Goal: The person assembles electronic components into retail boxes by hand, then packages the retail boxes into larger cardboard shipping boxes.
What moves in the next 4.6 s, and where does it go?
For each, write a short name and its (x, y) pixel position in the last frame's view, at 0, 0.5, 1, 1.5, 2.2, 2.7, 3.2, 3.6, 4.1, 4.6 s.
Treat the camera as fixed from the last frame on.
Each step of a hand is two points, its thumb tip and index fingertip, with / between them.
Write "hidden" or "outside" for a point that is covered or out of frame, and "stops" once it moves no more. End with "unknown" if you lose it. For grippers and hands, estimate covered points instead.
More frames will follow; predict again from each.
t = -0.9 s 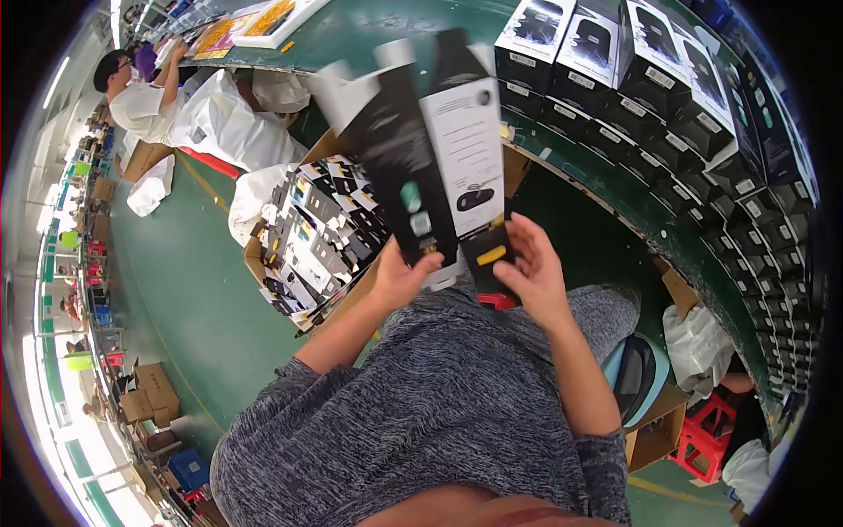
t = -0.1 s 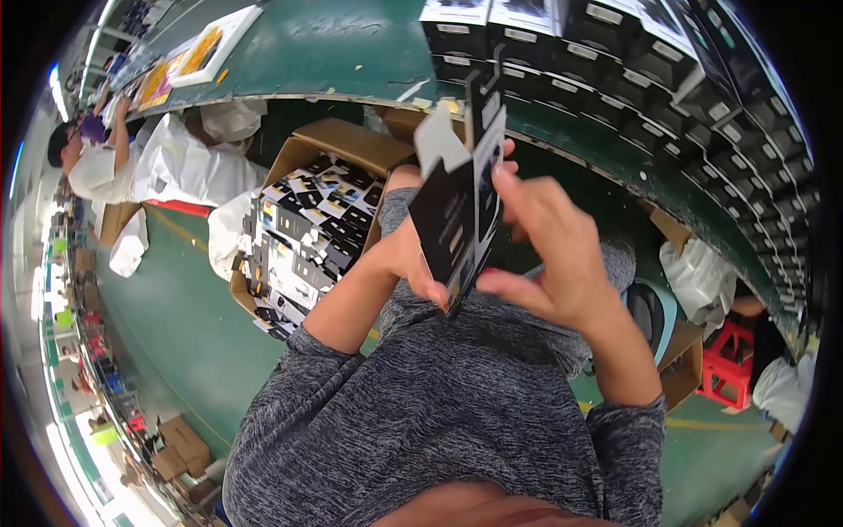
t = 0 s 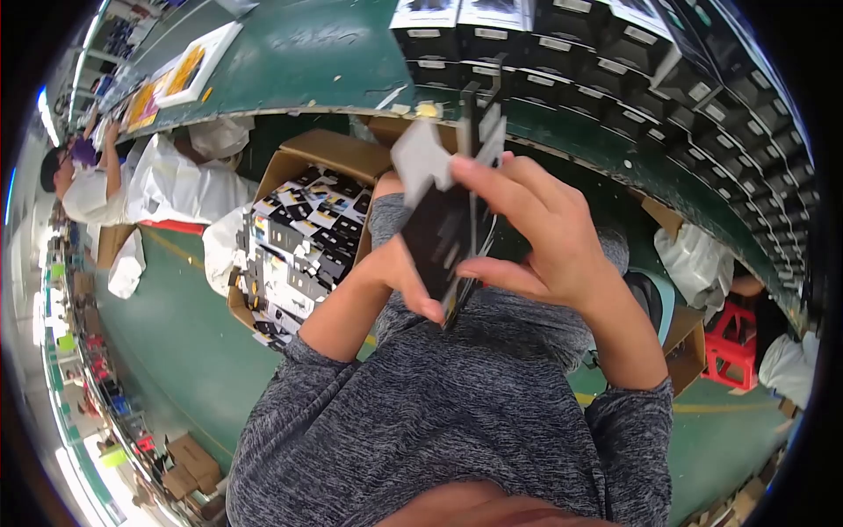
black and white retail box: (454, 211) (474, 179) (501, 208) (524, 225) (543, 279) (545, 274) (528, 278) (547, 315) (488, 251) (465, 249)
left hand: (440, 323)/(482, 166) (482, 211)/(444, 160) (510, 257)/(485, 137) (518, 284)/(519, 202) (549, 346)/(597, 314) (521, 349)/(518, 315) (512, 354)/(511, 318) (465, 401)/(485, 199) (509, 314)/(555, 208) (505, 308)/(545, 198)
right hand: (462, 269)/(465, 158) (497, 246)/(591, 145) (520, 277)/(562, 143) (523, 290)/(567, 242) (529, 376)/(530, 288) (538, 381)/(526, 299) (530, 381)/(536, 293) (521, 341)/(570, 272) (501, 262)/(506, 200) (490, 244)/(492, 202)

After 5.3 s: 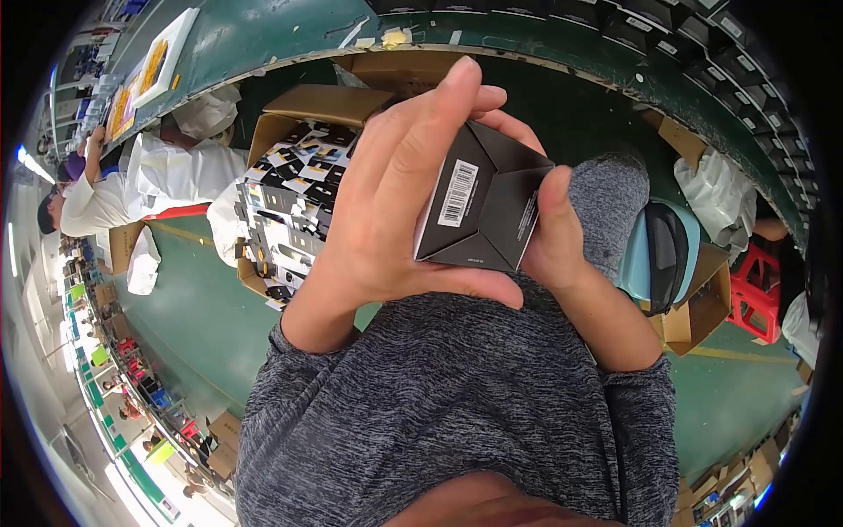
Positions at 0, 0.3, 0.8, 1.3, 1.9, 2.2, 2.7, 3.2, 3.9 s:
left hand: (505, 306)/(468, 69) (476, 259)/(470, 113) unknown
right hand: (575, 167)/(463, 118) (535, 198)/(472, 127) (579, 185)/(584, 166) (593, 165)/(592, 163) (591, 167)/(591, 165) (590, 166)/(589, 164) (595, 167)/(594, 167) (596, 164)/(595, 163) (602, 159)/(599, 157)

